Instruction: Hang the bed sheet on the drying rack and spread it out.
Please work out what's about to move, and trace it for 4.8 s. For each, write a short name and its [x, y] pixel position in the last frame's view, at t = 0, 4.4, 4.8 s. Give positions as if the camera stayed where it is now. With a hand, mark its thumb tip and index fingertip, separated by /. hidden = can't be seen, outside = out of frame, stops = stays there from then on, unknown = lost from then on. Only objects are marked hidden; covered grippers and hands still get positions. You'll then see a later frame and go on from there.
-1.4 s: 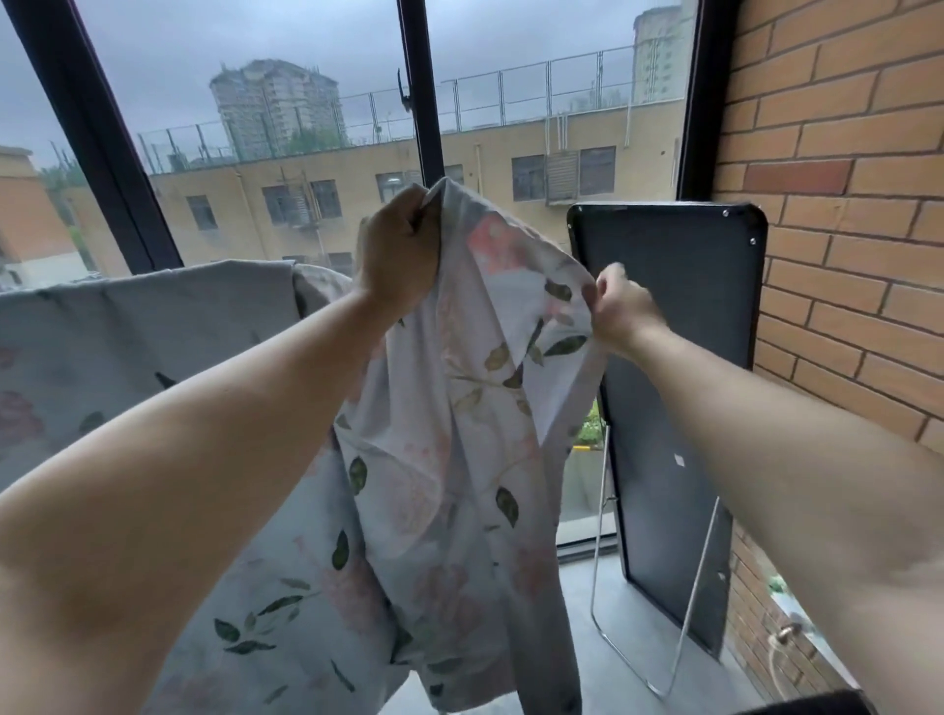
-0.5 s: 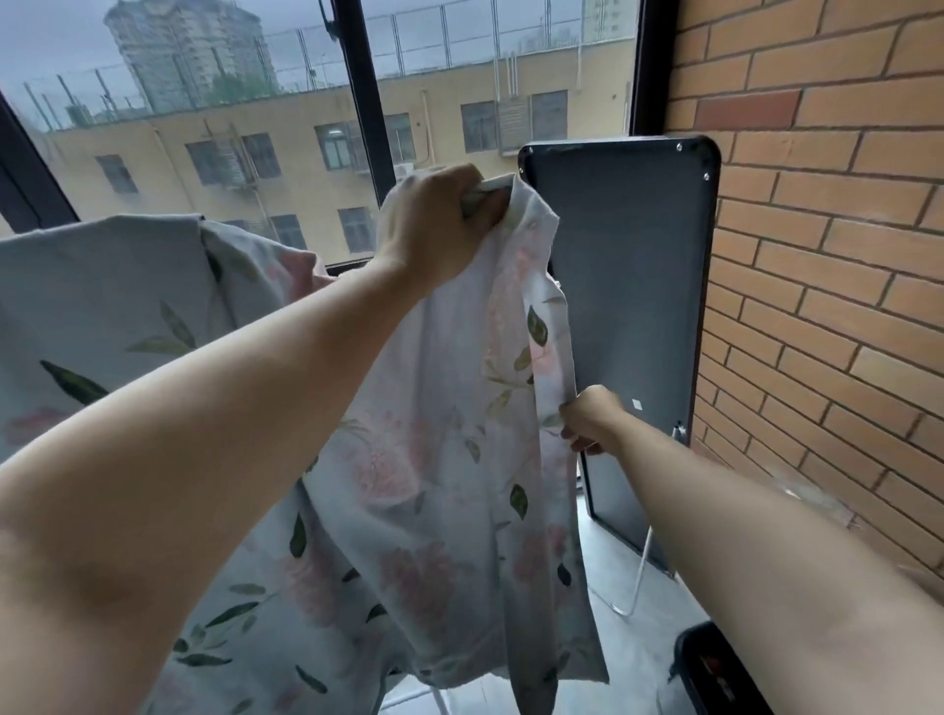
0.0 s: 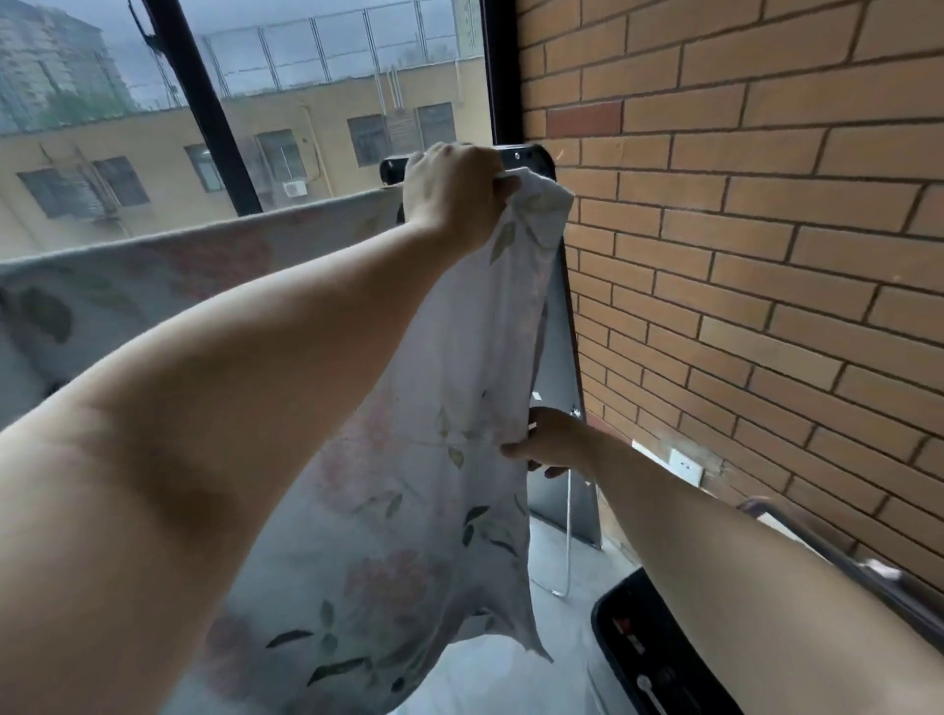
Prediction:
white floral bed sheet: [369, 472] [322, 466] [245, 518]
left hand: [514, 170]/[493, 177] [144, 341]/[131, 318] [122, 271]/[68, 302]
right hand: [502, 454]/[508, 436] [537, 296]/[536, 302] [511, 313]/[506, 316]

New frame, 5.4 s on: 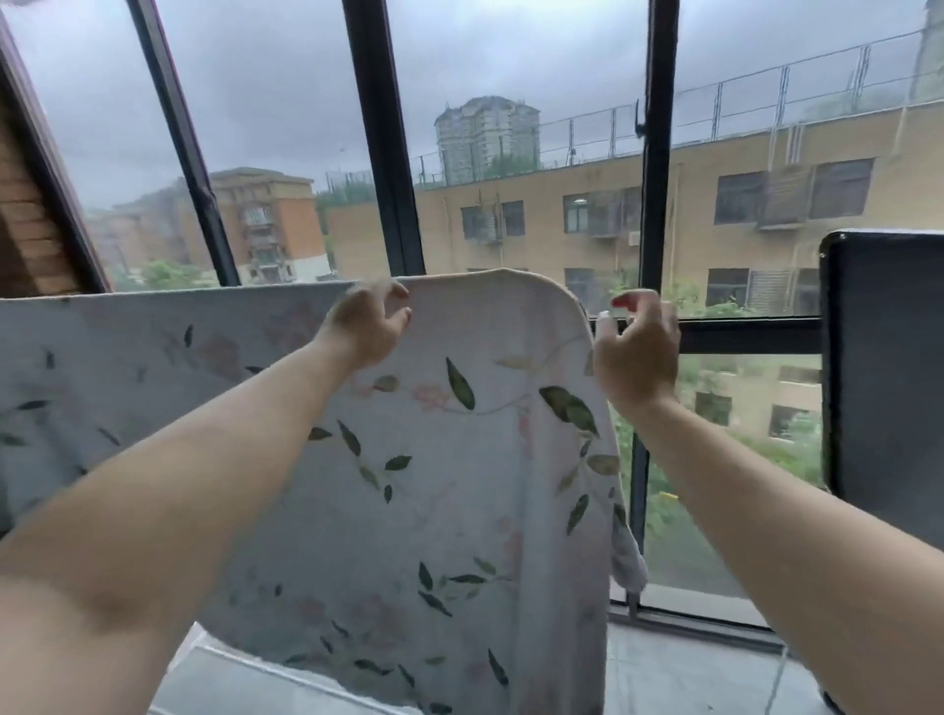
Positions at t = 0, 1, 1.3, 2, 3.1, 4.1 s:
white floral bed sheet: [361, 479] [122, 417] [54, 423] [0, 403] outside outside
left hand: [407, 313]/[402, 299] outside outside outside outside outside
right hand: [610, 317]/[613, 305] [21, 332]/[21, 329] outside outside outside/[3, 328] outside

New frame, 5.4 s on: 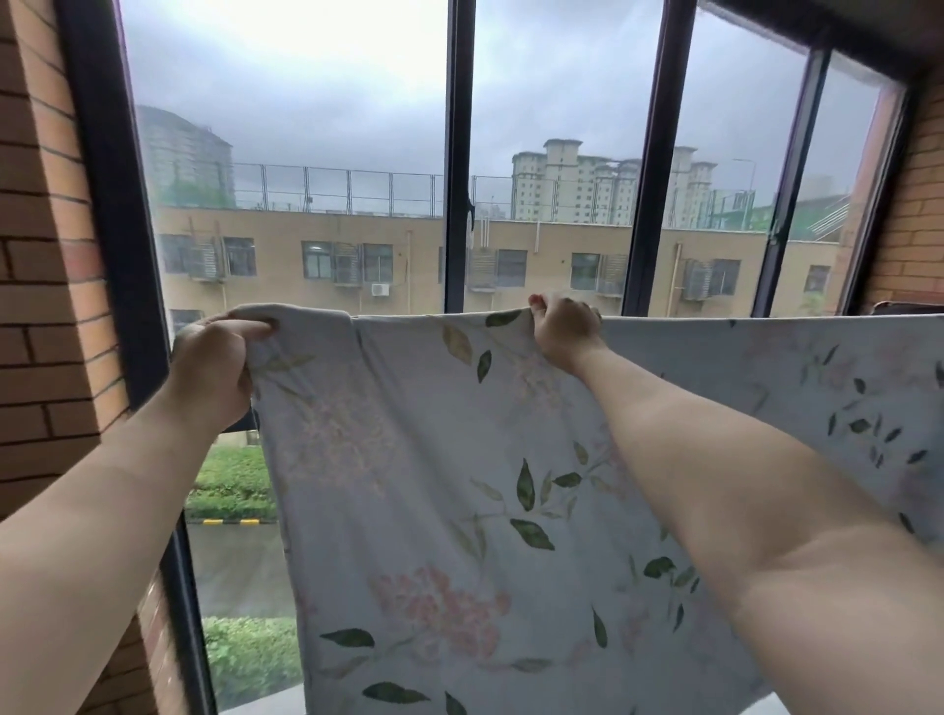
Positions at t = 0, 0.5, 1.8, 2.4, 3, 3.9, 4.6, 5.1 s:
white floral bed sheet: [553, 501] [561, 510] [632, 480] [646, 471] [648, 471] [640, 481] [561, 504] [549, 513]
left hand: [271, 334]/[282, 314] [270, 329]/[275, 324] [517, 338]/[511, 343] [556, 357]/[534, 361] [554, 363]/[537, 367] [510, 354]/[479, 356] [245, 325]/[243, 364] [211, 283]/[216, 298]
right hand: [537, 296]/[539, 306] [531, 286]/[523, 304] [539, 319]/[556, 345] [635, 313]/[631, 342] [609, 302]/[601, 317] [593, 309]/[588, 333] [596, 314]/[597, 327] [604, 315]/[616, 318]

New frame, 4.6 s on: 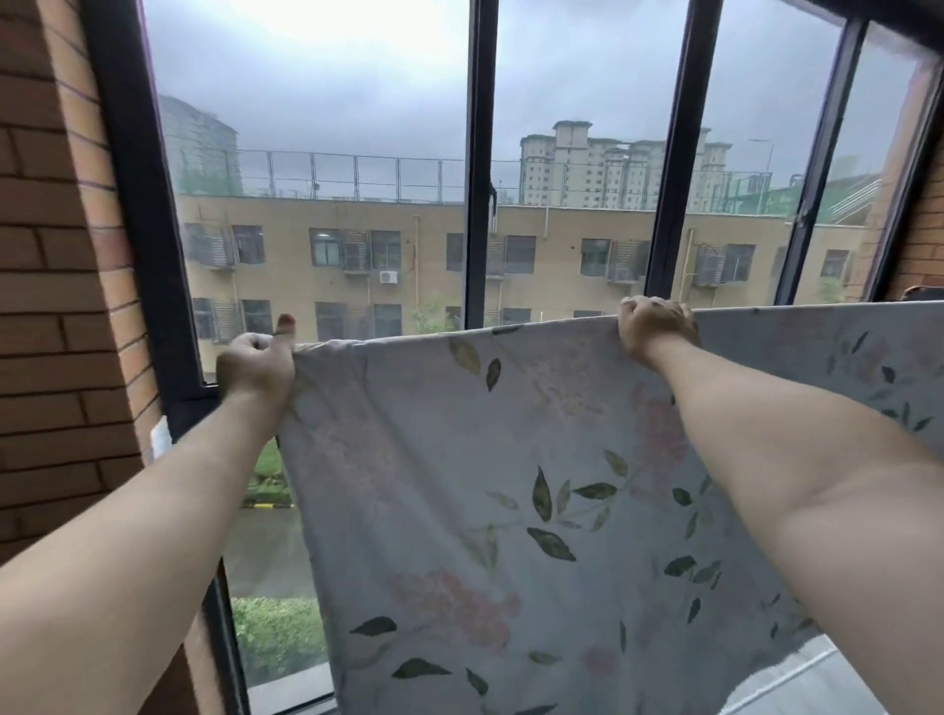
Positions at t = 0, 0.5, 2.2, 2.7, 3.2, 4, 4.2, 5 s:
white floral bed sheet: [605, 494] [596, 503] hidden hidden hidden [428, 576] [418, 569] [337, 665]
left hand: [286, 313]/[285, 352] [256, 270]/[260, 285] unknown
right hand: [636, 300]/[635, 314] [647, 301]/[656, 305] unknown

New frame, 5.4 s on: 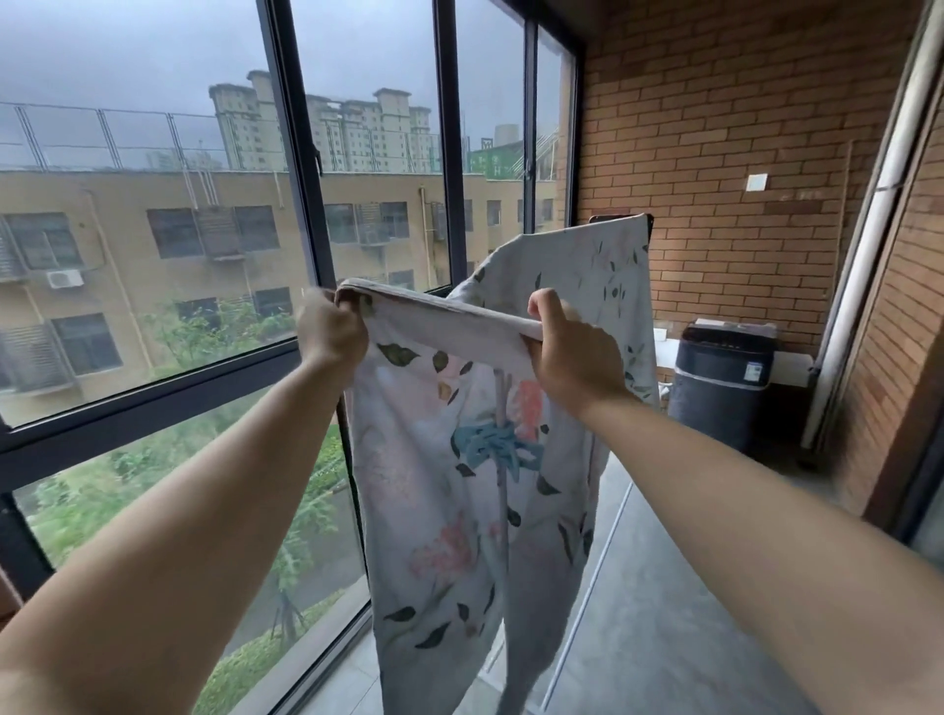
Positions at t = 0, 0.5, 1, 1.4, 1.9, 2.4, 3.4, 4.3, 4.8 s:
white floral bed sheet: [509, 442] [525, 387] [542, 358] [536, 339] [509, 305] [511, 274] [546, 318] [543, 305] [553, 309]
left hand: [348, 285]/[345, 304] [406, 302]/[388, 300] [401, 288]/[404, 287] [413, 262]/[411, 265] [437, 214]/[443, 218] [468, 170]/[462, 188] [539, 270]/[539, 271] [554, 218]/[556, 224] [564, 225]/[563, 227]
right hand: [533, 327]/[537, 314] [620, 335]/[614, 329] [586, 304]/[612, 298] [582, 271]/[596, 282] [575, 217]/[590, 230] [587, 157]/[607, 168] [585, 280]/[581, 282] [570, 221]/[566, 229] [582, 230]/[576, 234]

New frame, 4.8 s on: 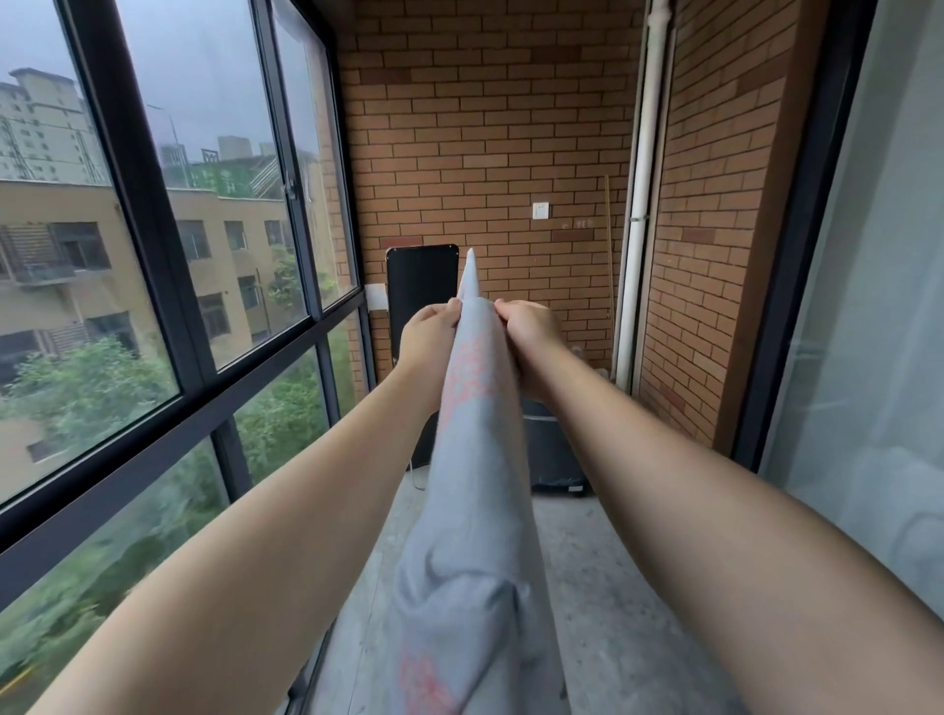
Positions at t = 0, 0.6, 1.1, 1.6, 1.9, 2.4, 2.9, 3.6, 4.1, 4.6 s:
white floral bed sheet: [476, 501] [471, 536] outside [461, 656] [522, 679] outside [550, 686] [542, 653] [546, 611] outside
left hand: [461, 302]/[465, 309] [447, 407]/[440, 409] outside outside outside outside outside/[415, 683] outside/[465, 577] outside/[396, 578] outside
right hand: [491, 306]/[480, 316] [491, 366]/[506, 366] outside outside outside [794, 676]/outside outside/[622, 685] [605, 712]/[606, 706] outside outside

